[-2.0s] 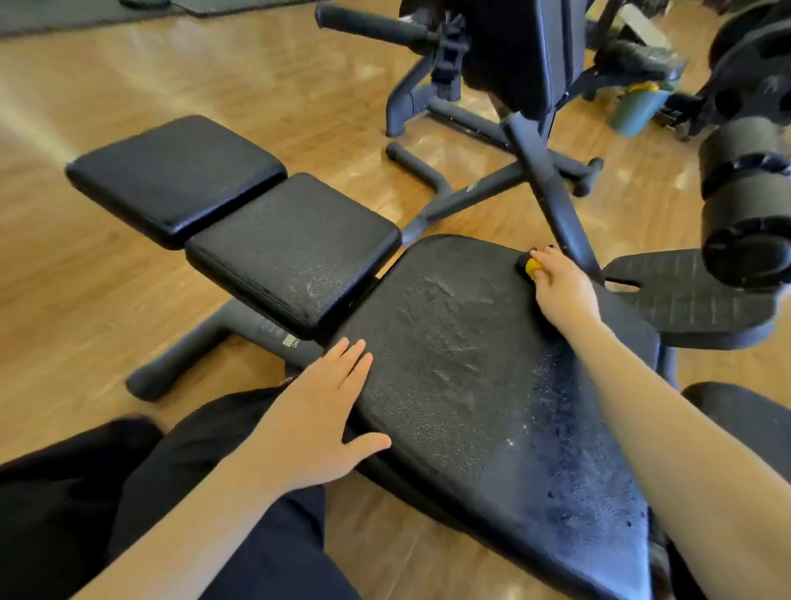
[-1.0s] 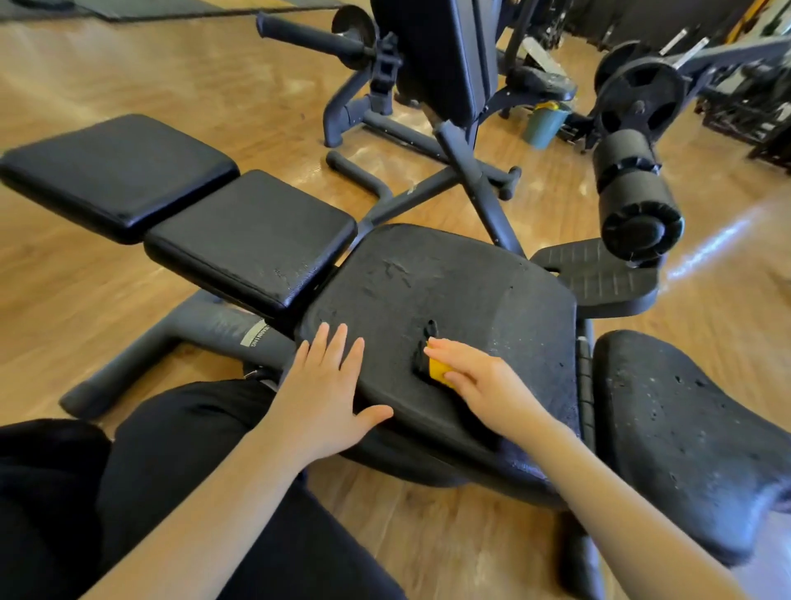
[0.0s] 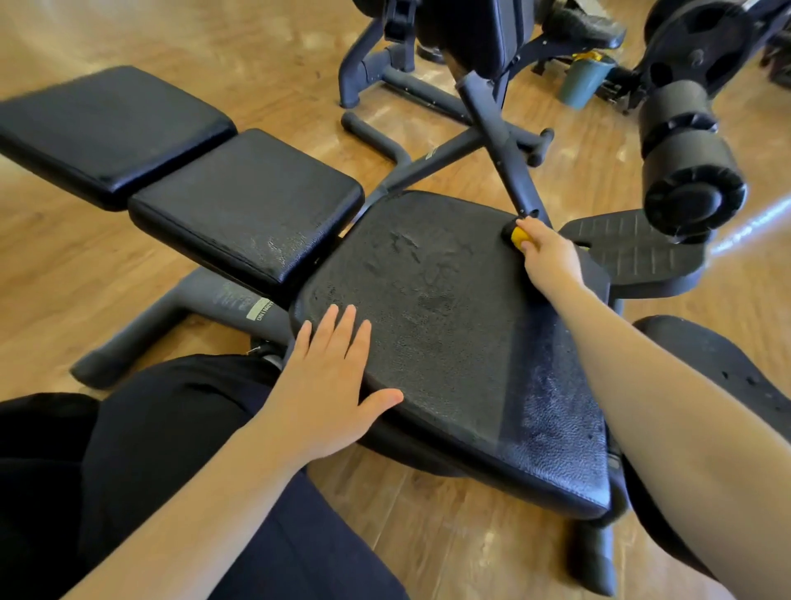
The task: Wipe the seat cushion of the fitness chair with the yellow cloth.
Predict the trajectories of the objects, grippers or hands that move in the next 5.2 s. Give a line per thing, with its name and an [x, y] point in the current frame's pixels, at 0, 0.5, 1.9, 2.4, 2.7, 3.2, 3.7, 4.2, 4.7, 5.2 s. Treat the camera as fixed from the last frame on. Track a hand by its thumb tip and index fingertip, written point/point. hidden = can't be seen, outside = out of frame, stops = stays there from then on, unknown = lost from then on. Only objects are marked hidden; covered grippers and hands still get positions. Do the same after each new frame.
yellow cloth with black trim: [519, 235] [486, 297] [510, 286] [550, 234] [557, 258] [519, 397] [557, 352] [566, 458] [583, 280] [585, 281]
right hand: [525, 238]/[519, 217] [494, 304]/[484, 273] [519, 291]/[500, 266] [555, 238]/[550, 221] [564, 263]/[559, 241] [524, 405]/[505, 363] [563, 362]/[547, 328] [573, 470]/[550, 426] [588, 286]/[581, 264] [588, 287]/[589, 265]

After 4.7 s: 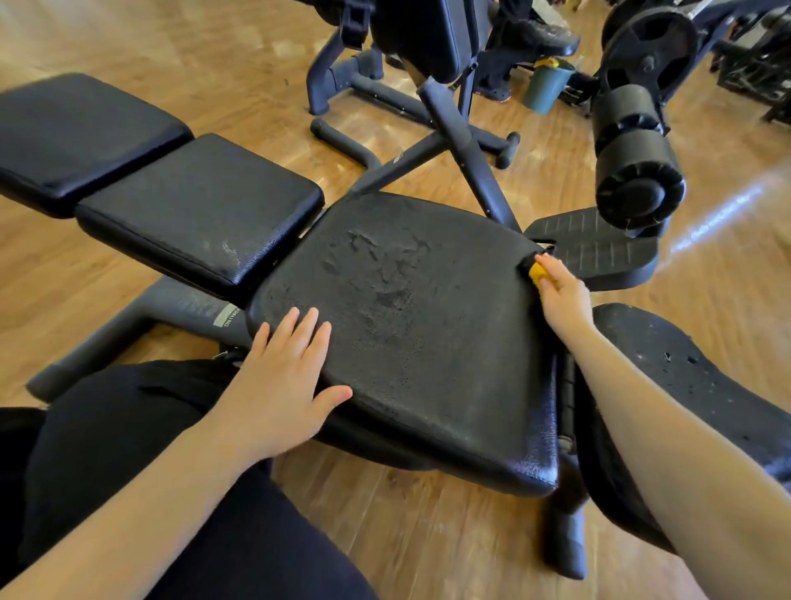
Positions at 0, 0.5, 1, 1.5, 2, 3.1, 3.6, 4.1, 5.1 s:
yellow cloth with black trim: [536, 272] [537, 273] [518, 404] [286, 352] [331, 354] [266, 286] [441, 323] [508, 315] [501, 305]
left hand: [350, 374]/[329, 306] [351, 377]/[332, 305] [353, 376]/[319, 305] [306, 404]/[248, 300] [319, 384]/[248, 299] [319, 379]/[246, 299] stops
right hand: [540, 278]/[534, 257] [540, 278]/[541, 258] [522, 413]/[517, 378] [291, 357]/[273, 312] [342, 359]/[321, 318] [273, 288]/[259, 258] [445, 328]/[434, 296] [508, 319]/[518, 300] [503, 306]/[502, 282]

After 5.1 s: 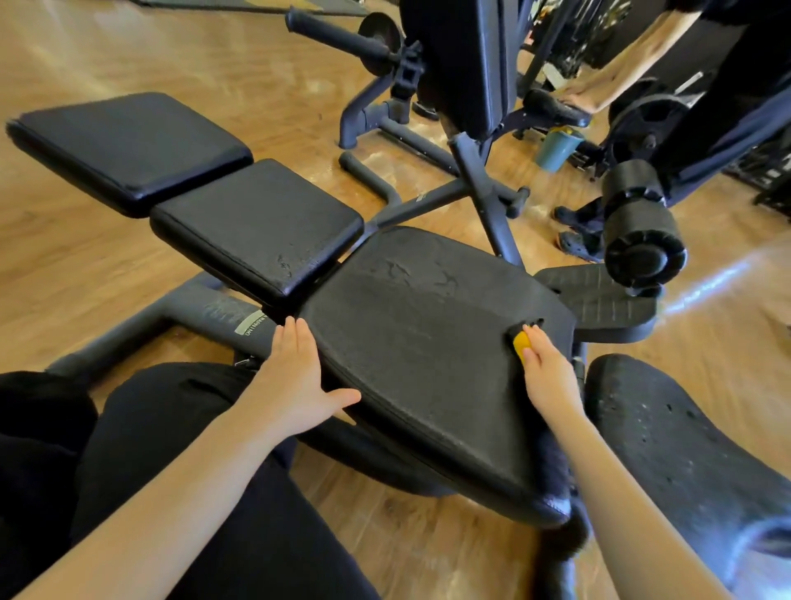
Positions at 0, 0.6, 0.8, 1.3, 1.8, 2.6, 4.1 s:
yellow cloth with black trim: [522, 343] [450, 291] [363, 269] [452, 288] [549, 324] [381, 260] [448, 249]
left hand: [360, 388]/[301, 312] [360, 388]/[303, 309] [363, 383]/[301, 308] [365, 369]/[304, 304] [374, 361]/[318, 298] [371, 352]/[333, 289] [367, 349]/[332, 289]
right hand: [524, 344]/[523, 323] [451, 295]/[455, 284] [366, 271]/[369, 253] [459, 290]/[454, 269] [552, 329]/[556, 317] [391, 261]/[379, 239] [454, 253]/[448, 233]

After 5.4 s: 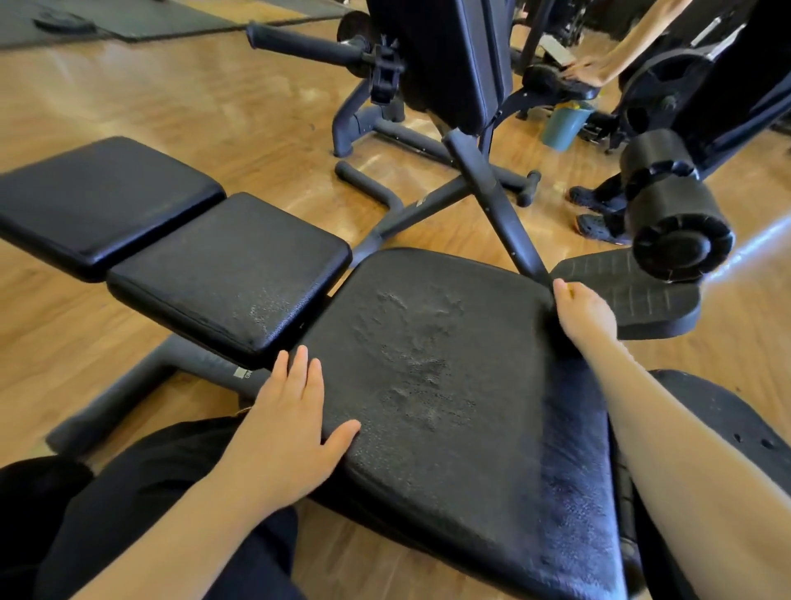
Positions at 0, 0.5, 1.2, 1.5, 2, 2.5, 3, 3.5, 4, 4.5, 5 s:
yellow cloth with black trim: hidden [555, 281] [439, 250] [560, 287] [547, 287] [447, 255] [409, 270] [366, 288] [317, 308] [268, 379] [277, 423]
left hand: [357, 409]/[313, 341] [371, 411]/[320, 341] [354, 417]/[321, 338] [365, 417]/[323, 341] [357, 406]/[325, 337] [361, 396]/[331, 325] [364, 392]/[330, 322] [364, 394]/[329, 325] [330, 419]/[258, 324] [298, 451]/[248, 333] [296, 454]/[279, 344]
right hand: [560, 279]/[559, 293] [554, 282]/[548, 281] [434, 250]/[430, 253] [550, 289]/[551, 283] [531, 260]/[544, 276] [427, 240]/[434, 254] [413, 237]/[419, 253] [356, 242]/[366, 260] [314, 302]/[314, 303] [260, 375]/[257, 373] [270, 432]/[265, 373]

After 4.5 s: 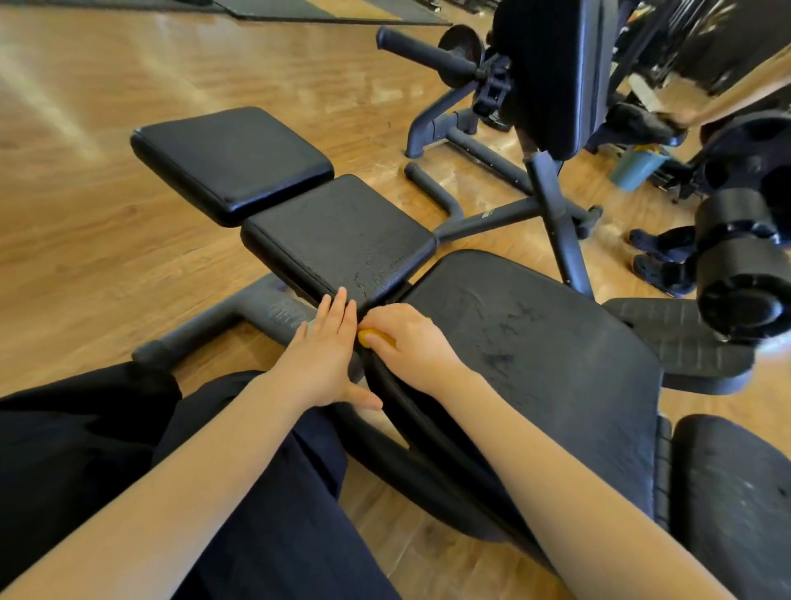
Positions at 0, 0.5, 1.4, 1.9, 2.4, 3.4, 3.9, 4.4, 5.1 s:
yellow cloth with black trim: [368, 336] [377, 373] [504, 504] [452, 474] [452, 464] [643, 511] [641, 430] [641, 390] [621, 379]
left hand: [384, 403]/[355, 295] [378, 405]/[376, 310] [391, 456]/[408, 341] [381, 460]/[409, 346] [409, 474]/[421, 359] [580, 491]/[565, 414] [582, 451]/[567, 381] [578, 446]/[563, 378] [574, 445]/[547, 367]
right hand: [365, 331]/[358, 330] [371, 378]/[373, 330] [502, 523]/[508, 474] [473, 506]/[452, 458] [462, 504]/[452, 449] [642, 498]/[657, 465] [648, 422]/[656, 401] [649, 391]/[653, 367] [624, 383]/[626, 355]

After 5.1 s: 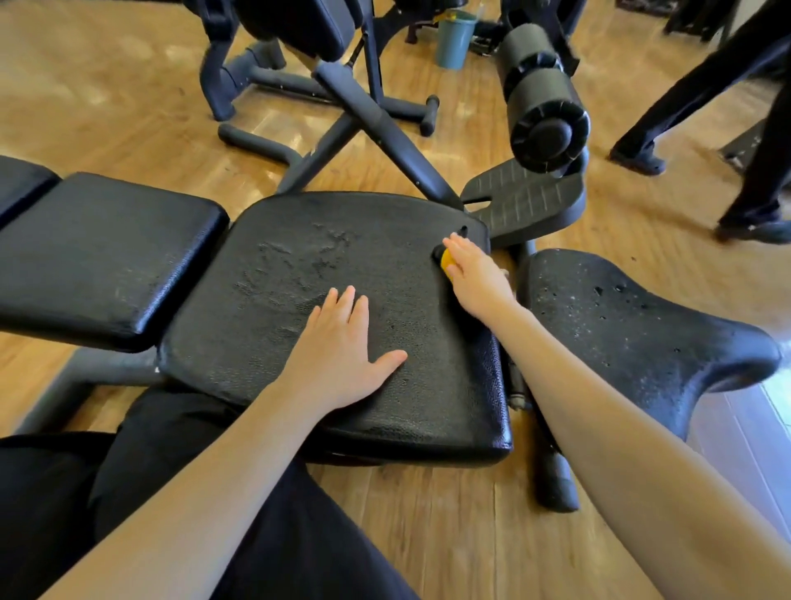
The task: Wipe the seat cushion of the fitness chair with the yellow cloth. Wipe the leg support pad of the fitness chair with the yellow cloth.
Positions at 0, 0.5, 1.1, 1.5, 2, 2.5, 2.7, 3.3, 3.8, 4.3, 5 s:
yellow cloth with black trim: [446, 260] [443, 257] [481, 366] [469, 313] [469, 270] [492, 423] [588, 451] [578, 395] [569, 379] [565, 361] [564, 299]
left hand: [405, 348]/[363, 286] [398, 365]/[348, 294] [401, 358]/[354, 293] [406, 358]/[368, 296] [407, 357]/[373, 295] [476, 352]/[451, 296] [486, 387]/[466, 326] [491, 403]/[470, 338] stops
right hand: [447, 264]/[443, 236] [446, 255]/[434, 230] [479, 365]/[469, 328] [473, 312]/[465, 283] [466, 269]/[466, 244] [489, 421]/[472, 384] [586, 449]/[566, 412] [548, 409]/[535, 380] [537, 375]/[525, 336] [537, 356]/[527, 321] [540, 292]/[535, 269]

